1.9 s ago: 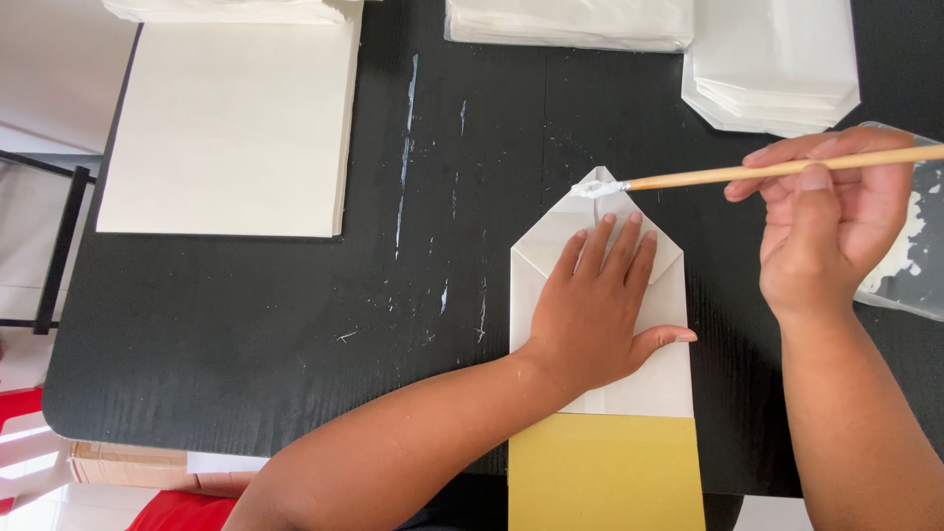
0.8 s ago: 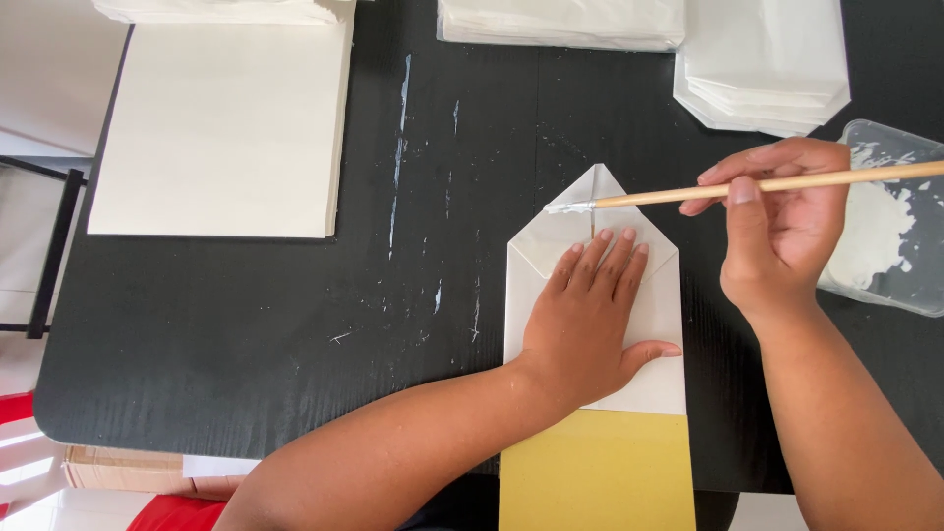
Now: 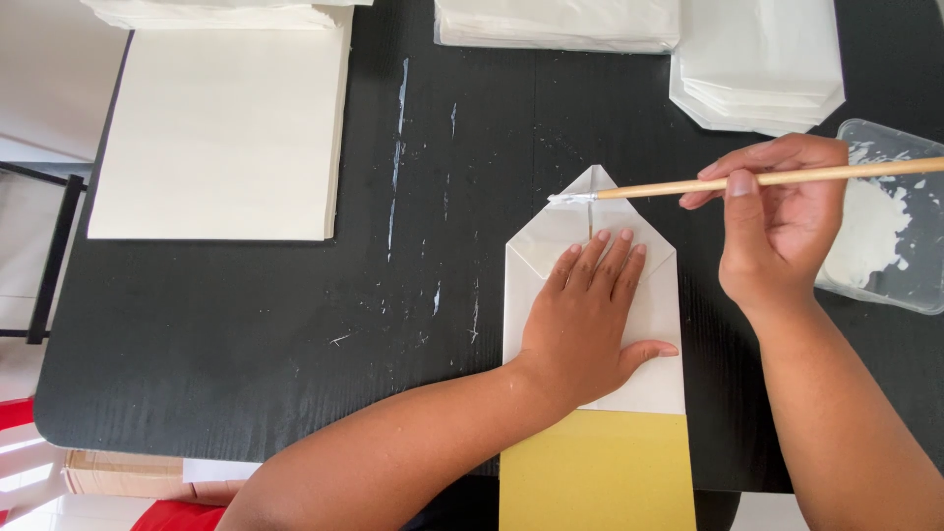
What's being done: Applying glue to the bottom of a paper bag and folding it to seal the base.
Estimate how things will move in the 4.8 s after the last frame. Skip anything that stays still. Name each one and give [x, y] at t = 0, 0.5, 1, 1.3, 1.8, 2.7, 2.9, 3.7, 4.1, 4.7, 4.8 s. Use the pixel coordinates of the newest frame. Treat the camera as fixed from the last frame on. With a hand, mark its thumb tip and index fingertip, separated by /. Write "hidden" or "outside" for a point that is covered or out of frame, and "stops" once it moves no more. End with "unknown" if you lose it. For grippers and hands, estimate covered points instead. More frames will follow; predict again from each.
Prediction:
long wooden glue brush: [755, 180] [759, 184] [769, 180] [777, 180] [782, 175] [785, 165] [780, 170] [787, 172] [797, 151] [804, 141] [802, 145]
left hand: [672, 349]/[638, 247] [673, 349]/[640, 246] [672, 349]/[639, 246] [673, 349]/[639, 246] [669, 327]/[638, 243] [665, 309]/[619, 232] stops
right hand: [737, 168]/[756, 160] [715, 178]/[736, 169] [735, 170]/[759, 158] [735, 168]/[760, 159] [755, 162]/[781, 157] [744, 154]/[769, 152] [744, 160]/[767, 155] [733, 165]/[758, 159] [790, 130]/[804, 142] stops

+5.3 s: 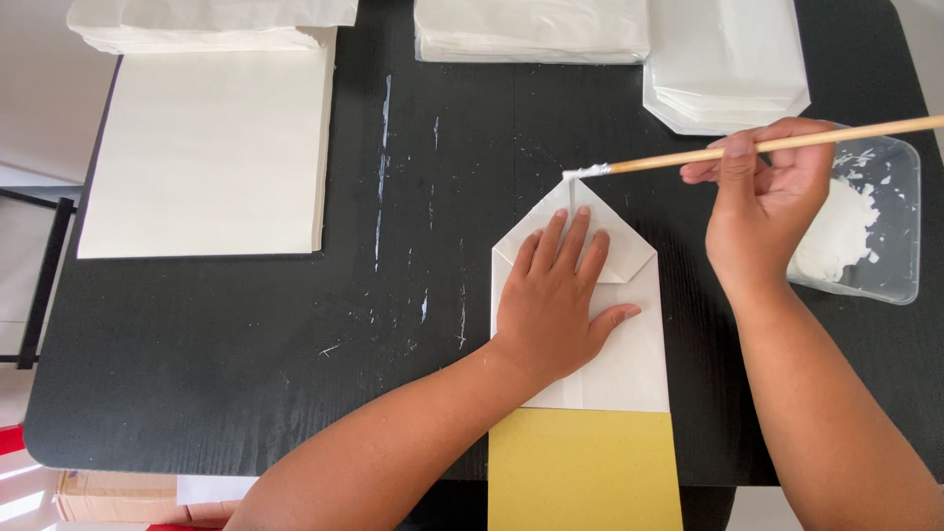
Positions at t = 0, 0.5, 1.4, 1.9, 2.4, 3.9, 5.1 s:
long wooden glue brush: [765, 146] [759, 155] [743, 166] [760, 157] [775, 161] [774, 196] [779, 191]
right hand: [739, 131]/[760, 140] [743, 137]/[767, 142] [704, 154]/[729, 153] [723, 143]/[747, 143] [747, 142]/[776, 137] [704, 190]/[715, 173] [736, 190]/[753, 168]

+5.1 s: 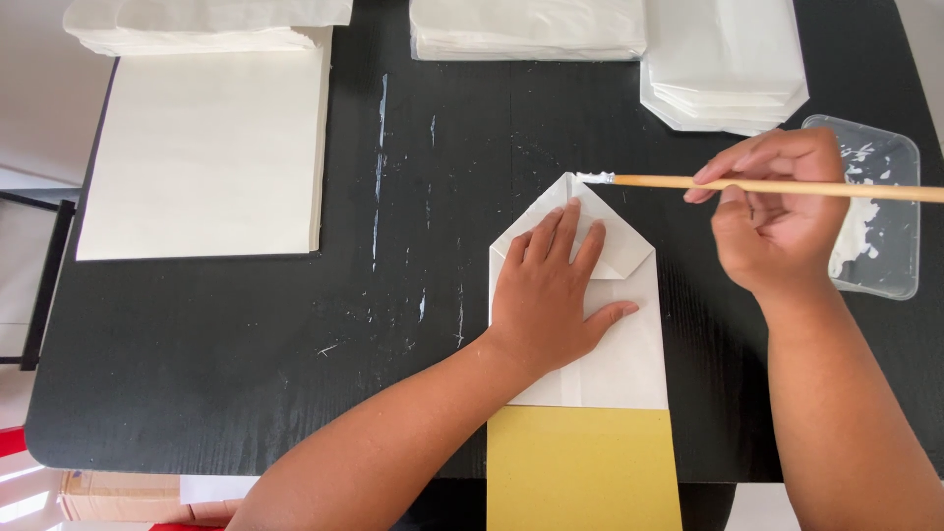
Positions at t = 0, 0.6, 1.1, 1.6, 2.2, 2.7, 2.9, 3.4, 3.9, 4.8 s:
long wooden glue brush: [776, 186] [786, 187] [781, 190] [795, 185] [799, 191] [810, 185] [797, 183] [885, 125] outside [898, 126]
right hand: [733, 186]/[750, 163] [736, 181]/[756, 164] [733, 190]/[745, 166] [769, 178]/[778, 156] [750, 191]/[758, 164] [790, 175]/[804, 151] [751, 175]/[764, 157] outside/[940, 116] outside outside

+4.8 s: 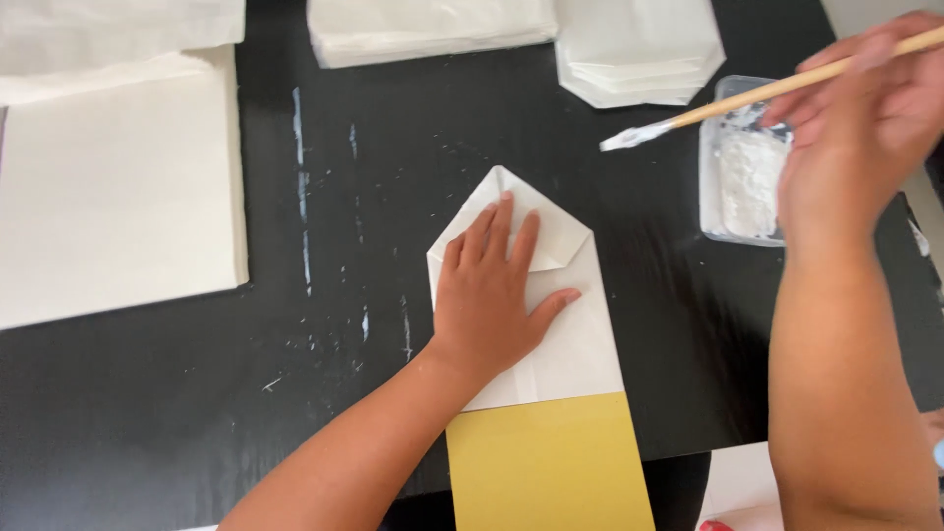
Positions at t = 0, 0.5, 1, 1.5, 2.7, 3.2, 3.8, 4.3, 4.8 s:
long wooden glue brush: [797, 81] [700, 113] [709, 110] [714, 112] [718, 118] [718, 121] [774, 104] [911, 68] [848, 69]
right hand: [887, 33]/[860, 44] [657, 115]/[670, 111] [667, 111]/[677, 108] [677, 112]/[686, 106] [660, 133]/[664, 118] [644, 142]/[645, 129] [779, 86]/[789, 77] [909, 50]/[911, 55] [894, 44]/[932, 36]

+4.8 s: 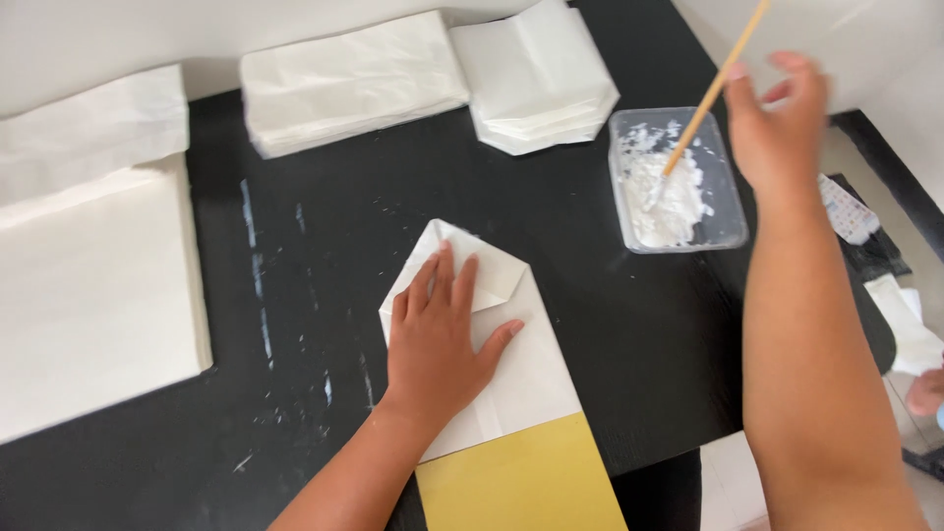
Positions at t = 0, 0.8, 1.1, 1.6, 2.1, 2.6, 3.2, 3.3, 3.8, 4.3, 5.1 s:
long wooden glue brush: [714, 91] [676, 131] stops
left hand: [516, 322]/[473, 260] [431, 293]/[393, 244] [433, 287]/[401, 233] [447, 301]/[434, 240] [446, 314]/[443, 272] [453, 319]/[449, 287] [442, 325]/[439, 279] [457, 346]/[448, 290] [438, 326]/[446, 298] [416, 324]/[413, 289] [417, 308]/[378, 267]
right hand: [738, 69]/[769, 57] [471, 299]/[467, 224] [468, 302]/[464, 227] [470, 298]/[454, 226] [471, 290]/[460, 253] [469, 292]/[464, 263] [465, 293]/[461, 263] [461, 293]/[459, 262] [482, 287]/[478, 255] [489, 305]/[480, 273] [485, 298]/[477, 269]

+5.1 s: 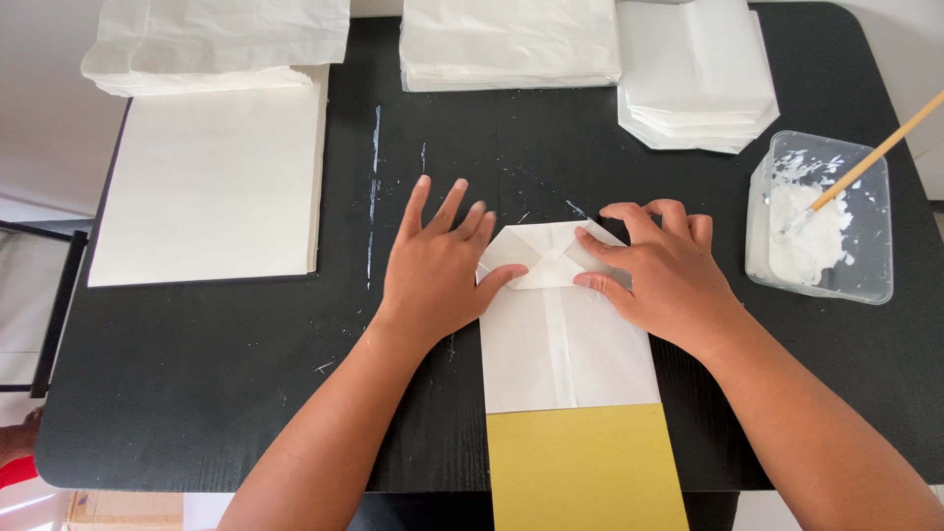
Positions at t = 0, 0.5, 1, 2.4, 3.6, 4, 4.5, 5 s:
left hand: [524, 269]/[493, 220] [557, 302]/[538, 241] [534, 266]/[498, 211] [551, 311]/[541, 247] [535, 292]/[526, 249] [522, 271]/[504, 234] [544, 299]/[538, 253] [546, 296]/[540, 267]
right hand: [589, 280]/[585, 250] [584, 270]/[583, 240] [582, 273]/[581, 241] [585, 278]/[574, 234] [591, 273]/[585, 229] [594, 277]/[587, 227] [585, 282]/[564, 243] [583, 286]/[568, 251]

